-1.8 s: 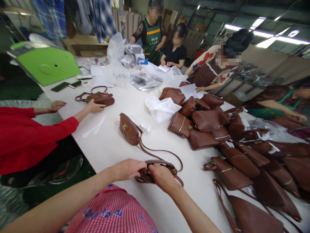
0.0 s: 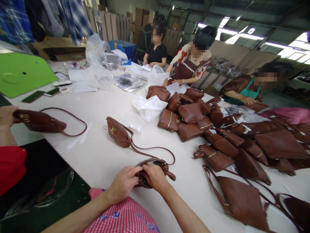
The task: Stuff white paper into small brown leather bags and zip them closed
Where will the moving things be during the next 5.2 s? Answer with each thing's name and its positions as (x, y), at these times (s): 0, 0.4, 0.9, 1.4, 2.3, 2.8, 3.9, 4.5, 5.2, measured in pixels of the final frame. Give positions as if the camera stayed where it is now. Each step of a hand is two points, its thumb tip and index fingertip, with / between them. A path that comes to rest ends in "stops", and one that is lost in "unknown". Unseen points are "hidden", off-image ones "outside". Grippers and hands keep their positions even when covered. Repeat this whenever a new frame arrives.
small brown leather bag: (151, 173) (146, 172) (149, 172) (151, 174) (150, 177) (150, 176) (147, 181) stops
left hand: (137, 180)/(139, 183) (135, 172)/(142, 172) (137, 172)/(150, 168) (146, 176)/(157, 171) (145, 185)/(161, 183) (149, 184)/(161, 182) (160, 179)/(158, 182) (160, 179)/(159, 185) (155, 177)/(153, 183)
right hand: (144, 171)/(141, 171) (144, 174)/(140, 174) (173, 180)/(168, 173) (168, 182)/(166, 171) (166, 169)/(159, 164) (166, 172)/(163, 170) (169, 183)/(167, 184) (176, 192)/(169, 185) (154, 185)/(154, 179)

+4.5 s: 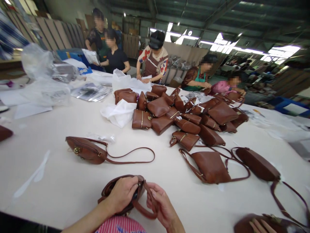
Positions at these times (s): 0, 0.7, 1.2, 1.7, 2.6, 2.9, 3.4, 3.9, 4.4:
small brown leather bag: (124, 194) (123, 193) (124, 200) (127, 203) (122, 210) (119, 209) (119, 214) (121, 212) (121, 215)
left hand: (136, 183)/(137, 190) (131, 184)/(130, 191) (117, 188)/(117, 196) (113, 192)/(115, 198) (116, 196)/(116, 201) (104, 198)/(106, 201) (112, 201)/(109, 205) (107, 199)/(103, 202) (104, 194)/(101, 199)
right hand: (152, 190)/(147, 185) (131, 193)/(131, 187) (136, 199)/(134, 193) (142, 205)/(141, 202) (131, 209)/(125, 205) (136, 208)/(127, 206) (121, 213)/(118, 197) (127, 205)/(121, 201) (132, 217)/(132, 197)

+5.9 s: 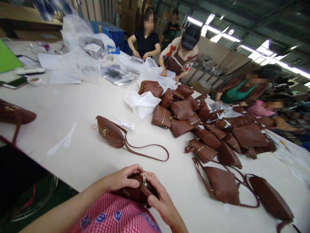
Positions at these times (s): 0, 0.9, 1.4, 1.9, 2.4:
left hand: (139, 186)/(146, 176) (147, 190)/(150, 189) (145, 197)/(152, 190) (146, 194)/(151, 190) (146, 192)/(146, 189)
right hand: (145, 195)/(140, 177) (153, 187)/(149, 193) (148, 190)/(145, 194) (154, 201)/(156, 202) (148, 189)/(149, 192)

